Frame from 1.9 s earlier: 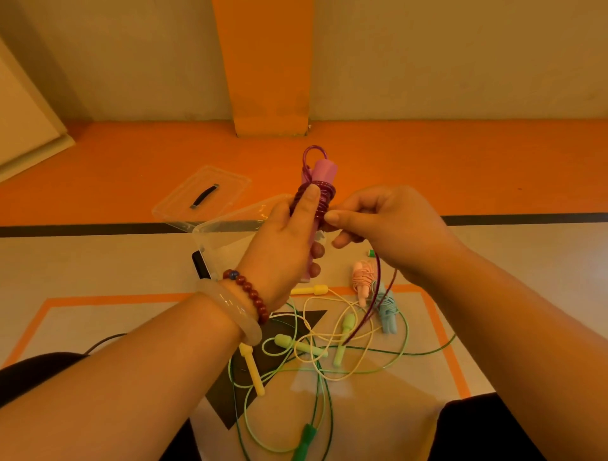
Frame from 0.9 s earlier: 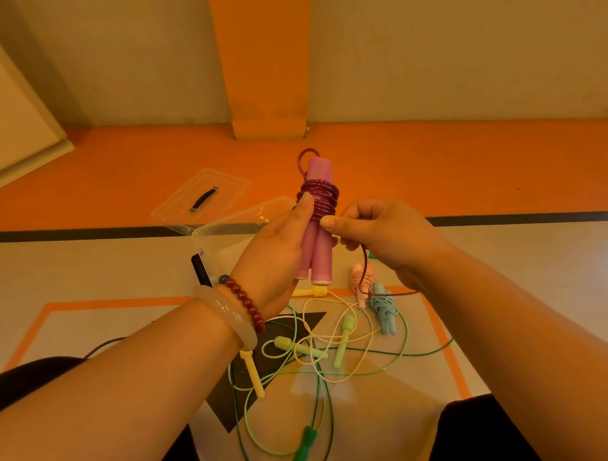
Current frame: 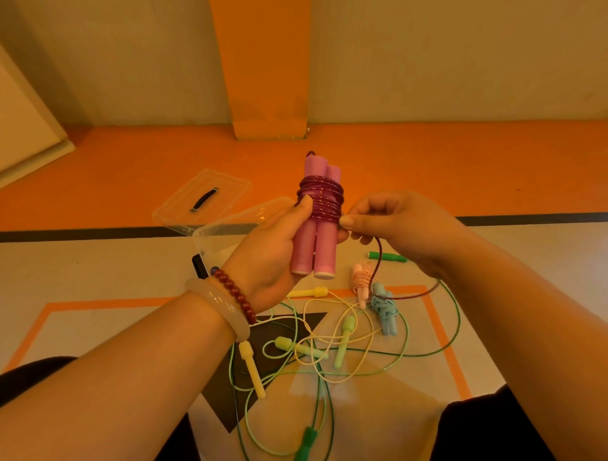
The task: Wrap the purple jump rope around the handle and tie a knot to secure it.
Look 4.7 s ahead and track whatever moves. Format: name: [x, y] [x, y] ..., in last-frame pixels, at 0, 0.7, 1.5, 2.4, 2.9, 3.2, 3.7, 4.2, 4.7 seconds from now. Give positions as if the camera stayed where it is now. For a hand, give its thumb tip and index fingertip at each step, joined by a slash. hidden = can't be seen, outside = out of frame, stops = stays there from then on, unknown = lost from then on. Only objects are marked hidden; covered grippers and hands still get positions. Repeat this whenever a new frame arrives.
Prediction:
purple jump rope: [319, 213] [318, 204] [313, 204] [318, 203] [308, 220] [305, 216] [307, 215] [305, 231] [305, 218]
left hand: [312, 201]/[332, 201] [306, 187]/[318, 192] [324, 188]/[329, 199] [321, 200]/[335, 200] [322, 203]/[331, 211] [327, 205]/[326, 215] [327, 203]/[323, 206] [331, 215]/[327, 219] [333, 219]/[323, 213]
right hand: [336, 223]/[339, 228] [328, 211]/[330, 216] [323, 224]/[324, 224] [326, 212]/[336, 227] [313, 227]/[324, 236] [320, 236]/[324, 243] [335, 229]/[337, 239] [320, 235]/[324, 248] [320, 234]/[326, 243]

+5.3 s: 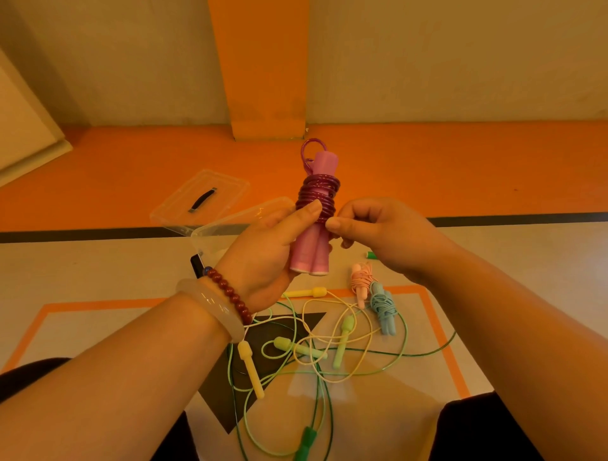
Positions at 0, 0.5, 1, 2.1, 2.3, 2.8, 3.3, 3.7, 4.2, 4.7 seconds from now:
purple jump rope: [316, 209] [311, 218] [310, 209] [307, 221] [299, 218] [304, 207] [300, 228] [300, 224] [296, 217] [284, 216]
left hand: [320, 208]/[329, 211] [304, 202]/[320, 209] [311, 185]/[323, 198] [306, 204]/[326, 210] [334, 207]/[327, 216] [316, 195]/[324, 200] [309, 205]/[319, 209] [323, 202]/[322, 209] [314, 196]/[318, 200] [291, 197]/[293, 198]
right hand: [324, 220]/[330, 236] [310, 233]/[319, 241] [326, 224]/[332, 237] [311, 237]/[316, 244] [308, 235]/[309, 240] [335, 223]/[342, 241] [315, 241]/[318, 256] [318, 242]/[333, 252] [337, 227]/[352, 239] [346, 203]/[353, 220]

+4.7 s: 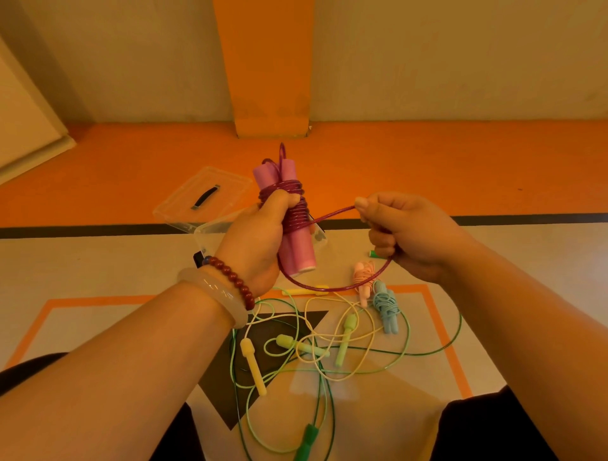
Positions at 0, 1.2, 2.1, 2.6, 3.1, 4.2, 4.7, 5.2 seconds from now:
purple jump rope: [290, 214] [281, 222] [294, 223] [307, 229] [306, 232] [299, 238] [279, 219] [297, 223]
left hand: [297, 195]/[299, 196] [288, 203]/[283, 205] [306, 208]/[305, 204] [320, 217]/[322, 209] [323, 216]/[321, 217] [314, 224]/[309, 221] [288, 205]/[280, 201] [308, 218]/[301, 207]
right hand: [353, 201]/[360, 219] [332, 300]/[324, 302] [332, 242]/[334, 259] [345, 221]/[339, 232] [344, 222]/[336, 226] [335, 245]/[340, 247] [301, 260]/[332, 267] [304, 277]/[302, 263]

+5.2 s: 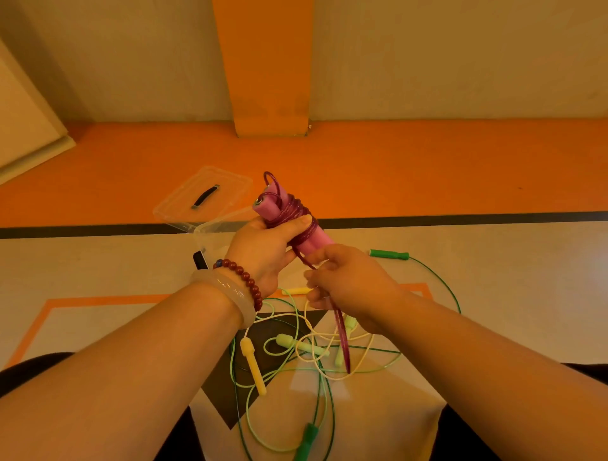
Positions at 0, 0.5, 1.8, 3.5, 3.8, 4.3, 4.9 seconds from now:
purple jump rope: [295, 222] [315, 231] [299, 243] [313, 233] [305, 231] [304, 231] [336, 242]
left hand: [307, 217]/[299, 206] [328, 227]/[324, 214] [328, 205]/[319, 220] [328, 194]/[345, 212] [325, 197]/[330, 206] [315, 193]/[323, 209] [342, 210]/[367, 214]
right hand: [302, 276]/[300, 263] [330, 242]/[339, 244] [302, 254]/[312, 257] [357, 216]/[336, 206] [397, 164]/[342, 175] [357, 194]/[358, 186] [382, 159]/[365, 163]

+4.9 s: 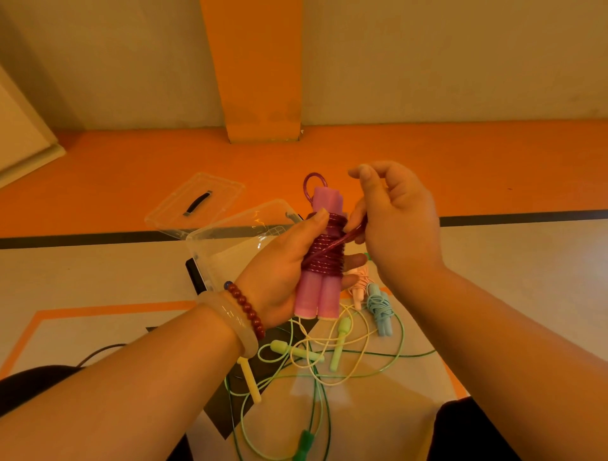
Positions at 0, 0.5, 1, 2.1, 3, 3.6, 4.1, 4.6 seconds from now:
purple jump rope: [323, 249] [323, 254] [298, 231] [297, 229] [300, 233] [297, 231] [299, 236] [297, 236]
left hand: [328, 217]/[353, 220] [355, 229]/[355, 221] [319, 199]/[316, 199] [291, 202]/[307, 202] [301, 213]/[315, 201] [297, 212]/[320, 199] [304, 223]/[316, 194] [301, 218]/[313, 189]
right hand: [366, 166]/[350, 170] [349, 171]/[349, 179] [325, 195]/[312, 183] [312, 211]/[313, 215] [306, 232]/[304, 225] [306, 222]/[311, 211] [309, 227]/[316, 212] [307, 224]/[303, 210]

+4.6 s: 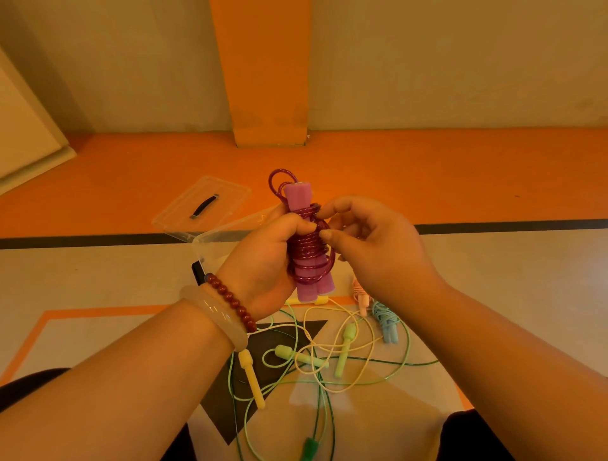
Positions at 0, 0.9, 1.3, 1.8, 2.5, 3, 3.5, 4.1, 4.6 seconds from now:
purple jump rope: [308, 242] [311, 252] [317, 257] [314, 255] [325, 246] [316, 242] [307, 238] [300, 228] [306, 233]
left hand: [312, 225]/[324, 196] [322, 244]/[323, 206] [324, 249]/[335, 216] [322, 244]/[333, 213] [338, 223]/[343, 198] [316, 213]/[335, 212] [304, 204]/[324, 211] [293, 195]/[316, 202] [301, 200]/[321, 205]
right hand: [318, 230]/[315, 217] [321, 243]/[312, 238] [328, 254]/[326, 253] [320, 244]/[332, 238] [341, 227]/[353, 228] [330, 219]/[334, 219] [324, 231]/[308, 219] [328, 225]/[317, 216] [318, 226]/[333, 230]

